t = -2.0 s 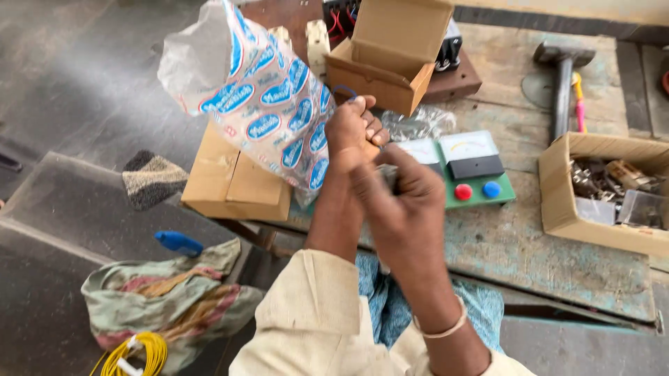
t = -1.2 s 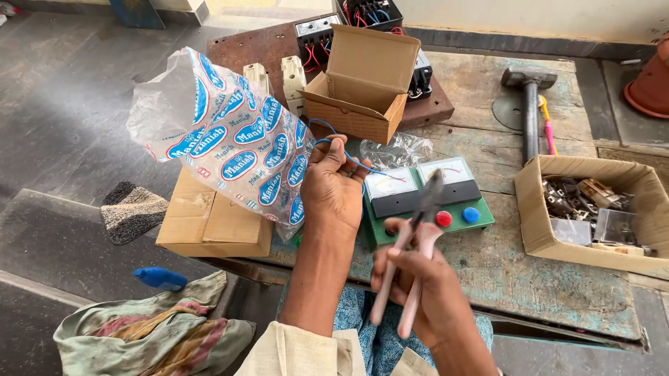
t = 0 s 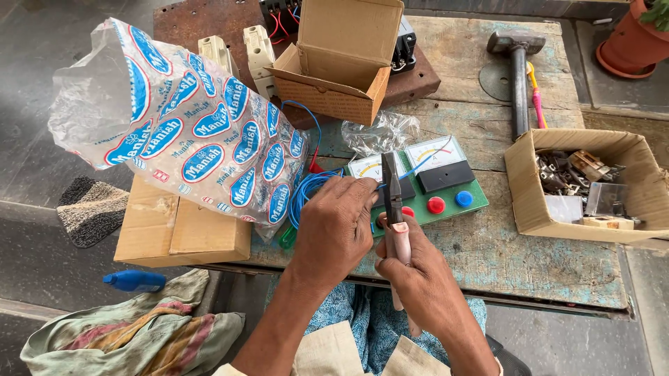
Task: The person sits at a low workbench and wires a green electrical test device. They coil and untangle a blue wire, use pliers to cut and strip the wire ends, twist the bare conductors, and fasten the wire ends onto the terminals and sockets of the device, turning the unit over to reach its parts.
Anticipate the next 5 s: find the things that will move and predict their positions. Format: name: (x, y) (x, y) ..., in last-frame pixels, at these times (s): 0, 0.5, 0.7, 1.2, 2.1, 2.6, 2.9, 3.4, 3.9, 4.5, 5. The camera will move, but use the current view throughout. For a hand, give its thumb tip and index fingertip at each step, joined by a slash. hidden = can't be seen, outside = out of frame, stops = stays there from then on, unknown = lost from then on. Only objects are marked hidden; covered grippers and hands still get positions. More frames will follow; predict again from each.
pink-handled pliers: (397, 221) (405, 226) (431, 220) (429, 218) (416, 221) (417, 223) (415, 223) (415, 225) (386, 235) (384, 219) (456, 207)
coil of blue wire: (310, 193) (305, 197) (358, 208) (353, 210) (298, 209) (296, 210) (296, 211) (295, 211) (344, 167) (334, 154) (311, 144)
left hand: (372, 198)/(375, 183) (374, 191)/(380, 180) (364, 186)/(371, 178) (361, 186)/(361, 179) (393, 192)/(396, 177) (387, 188)/(391, 173) (393, 187)/(393, 174) (390, 185)/(395, 173) (317, 157)/(340, 148) (336, 162)/(352, 182) (297, 153)/(314, 174)
right hand: (381, 266)/(382, 224) (397, 268)/(387, 237) (415, 260)/(407, 221) (412, 259)/(407, 218) (404, 266)/(399, 224) (405, 260)/(399, 216) (403, 265)/(397, 218) (429, 197)/(387, 193) (377, 186)/(372, 184) (366, 228)/(376, 228) (474, 124)/(496, 157)

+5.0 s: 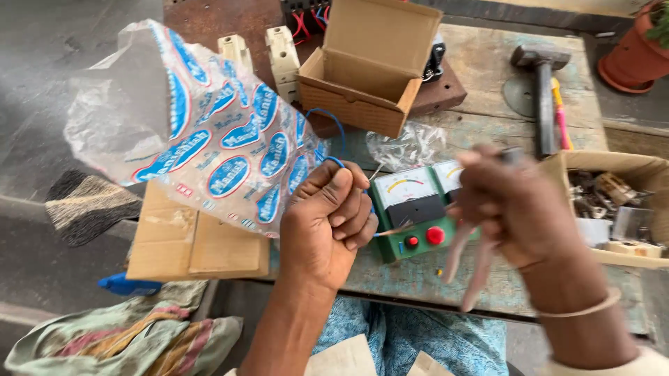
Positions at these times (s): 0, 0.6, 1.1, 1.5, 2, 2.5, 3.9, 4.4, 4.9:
pink-handled pliers: (481, 230) (441, 239) (469, 231) (493, 235) (538, 223) (534, 219) (523, 217) (528, 217) (556, 240)
coil of blue wire: (334, 162) (367, 197) (358, 191) (342, 214) (346, 213) (336, 215) stops
left hand: (319, 171)/(336, 193) (341, 175)/(348, 165) (373, 196)/(395, 200) (422, 234)/(433, 218) (427, 235)/(430, 232) (411, 241)/(418, 236) (404, 246)/(404, 241) (404, 245)/(404, 242) (400, 237)/(401, 240)
right hand: (503, 146)/(524, 181) (433, 207)/(406, 206) (455, 209)/(446, 209) (466, 212)/(456, 211) (500, 214)/(499, 215) (499, 212)/(501, 216) (496, 214)/(502, 221) (498, 216)/(503, 219) (553, 198)/(542, 206)

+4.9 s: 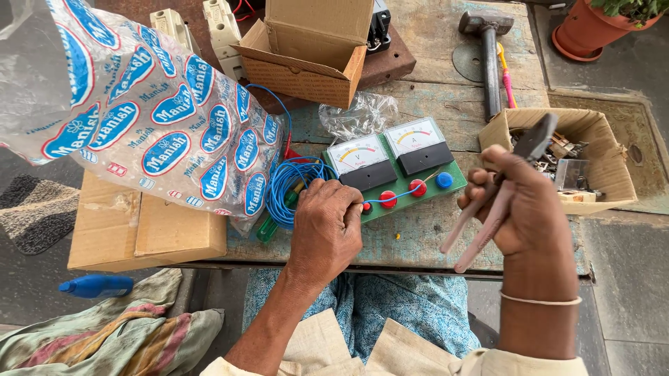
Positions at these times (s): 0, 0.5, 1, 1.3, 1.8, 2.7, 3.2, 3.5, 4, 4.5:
pink-handled pliers: (502, 190) (405, 187) (374, 189) (380, 187) (384, 186) (406, 214) (417, 199) (405, 189) (384, 179) (384, 170)
green test device with two meters: (395, 167) (395, 167) (395, 167) (395, 167) (395, 167) (394, 164) (405, 134) (404, 142) (393, 146) (401, 145)
coil of blue wire: (295, 188) (322, 189) (311, 188) (316, 187) (328, 192) (285, 187) (281, 183) (308, 211) (302, 206) (309, 209)
left hand: (359, 203)/(360, 206) (333, 151)/(335, 146) (313, 133)/(316, 131) (328, 138)/(327, 130) (351, 148)/(338, 119) (363, 235)/(363, 186) (356, 175)/(360, 141) (341, 145)/(346, 137) (335, 135)/(342, 135) (351, 149)/(355, 147)
right hand: (497, 150)/(489, 159) (404, 172)/(362, 155) (376, 237)/(375, 190) (374, 231)/(383, 185) (383, 235)/(385, 188) (423, 262)/(409, 228) (430, 244)/(418, 200) (428, 232)/(420, 178) (406, 218)/(395, 174) (404, 205)/(396, 178)

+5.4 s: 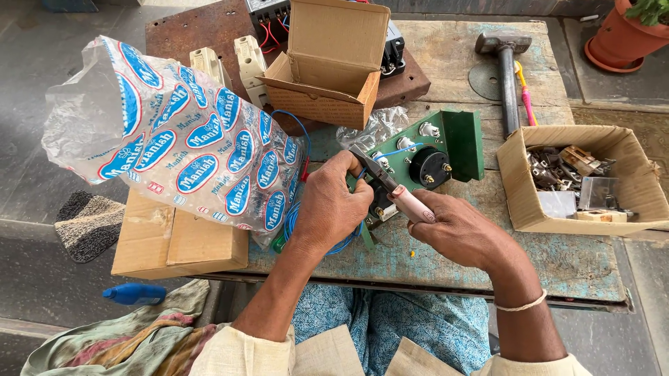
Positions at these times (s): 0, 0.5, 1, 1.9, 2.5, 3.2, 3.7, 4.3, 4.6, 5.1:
pink-handled pliers: (397, 191) (403, 188) (435, 198) (438, 187) (440, 188) (440, 187) (439, 189) (432, 187) (401, 201) (393, 199)
green test device with two meters: (416, 165) (412, 169) (410, 169) (416, 171) (416, 171) (416, 171) (416, 171) (390, 164) stops
coil of blue wire: (329, 238) (300, 225) (293, 224) (298, 224) (295, 225) (295, 226) (296, 228) (277, 234) (268, 235) (265, 231)
left hand: (364, 184)/(359, 174) (353, 182)/(352, 183) (353, 176)/(351, 174) (358, 188)/(358, 178) (365, 183)/(360, 178) (364, 181)/(359, 177) (363, 181)/(358, 177) (354, 171)/(351, 170) (355, 172)/(352, 172) (354, 179)/(354, 174)
right hand: (412, 227)/(404, 206) (418, 227)/(409, 204) (440, 238)/(440, 231) (461, 219)/(453, 195) (462, 221)/(455, 192) (463, 220)/(457, 192) (461, 220)/(454, 192) (437, 222)/(436, 199) (406, 237)/(405, 206) (397, 238)/(396, 228)

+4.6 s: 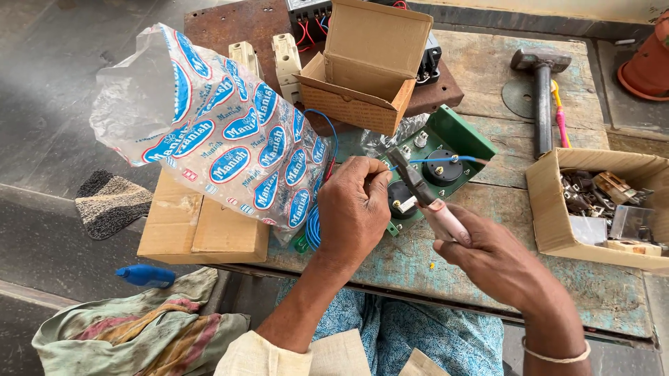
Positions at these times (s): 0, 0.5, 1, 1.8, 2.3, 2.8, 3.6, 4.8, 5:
pink-handled pliers: (432, 206) (423, 203) (416, 203) (415, 218) (410, 210) (463, 188) (458, 212) stops
coil of blue wire: (314, 228) (312, 224) (309, 226) (355, 242) (330, 217) stops
short piece of blue wire: hidden hidden hidden hidden (401, 124) (380, 127) (457, 173) (451, 162) (467, 150)
left hand: (387, 173)/(384, 173) (386, 180)/(385, 175) (384, 178)/(386, 170) (412, 176)/(403, 158) (397, 140)/(398, 150) (372, 146)/(386, 137) (444, 179)/(454, 171) (456, 168)/(462, 170) (466, 158)/(475, 165)
right hand: (433, 243)/(432, 211) (423, 243)/(422, 232) (423, 248)/(422, 238) (412, 242)/(414, 209) (404, 229)/(414, 206) (444, 208)/(441, 198) (481, 175)/(474, 165) (492, 144)/(480, 139) (507, 134)/(491, 127)

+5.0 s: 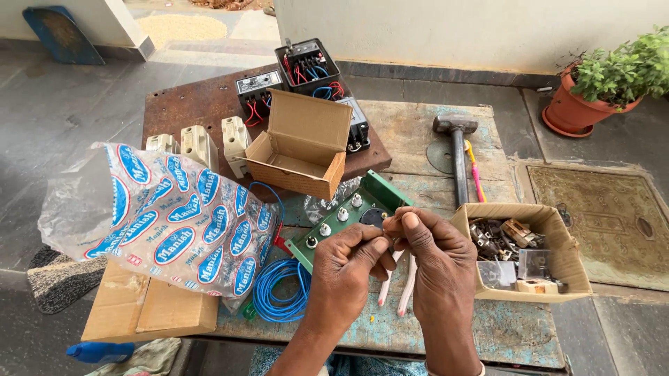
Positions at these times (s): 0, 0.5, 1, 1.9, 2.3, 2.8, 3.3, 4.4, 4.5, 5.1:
short piece of blue wire: (385, 234) (380, 255) (360, 273) (348, 256) (341, 254) (340, 255) (338, 256) (345, 245) (344, 245) (347, 239)
left hand: (384, 241)/(393, 245) (379, 245)/(393, 250) (364, 247)/(384, 244) (345, 227)/(361, 232) (340, 226)/(356, 228) stops
right hand: (412, 220)/(402, 214) (415, 224)/(405, 218) (399, 229)/(385, 227) (376, 213)/(367, 214) (374, 216)/(367, 216) (369, 222)/(361, 211) stops

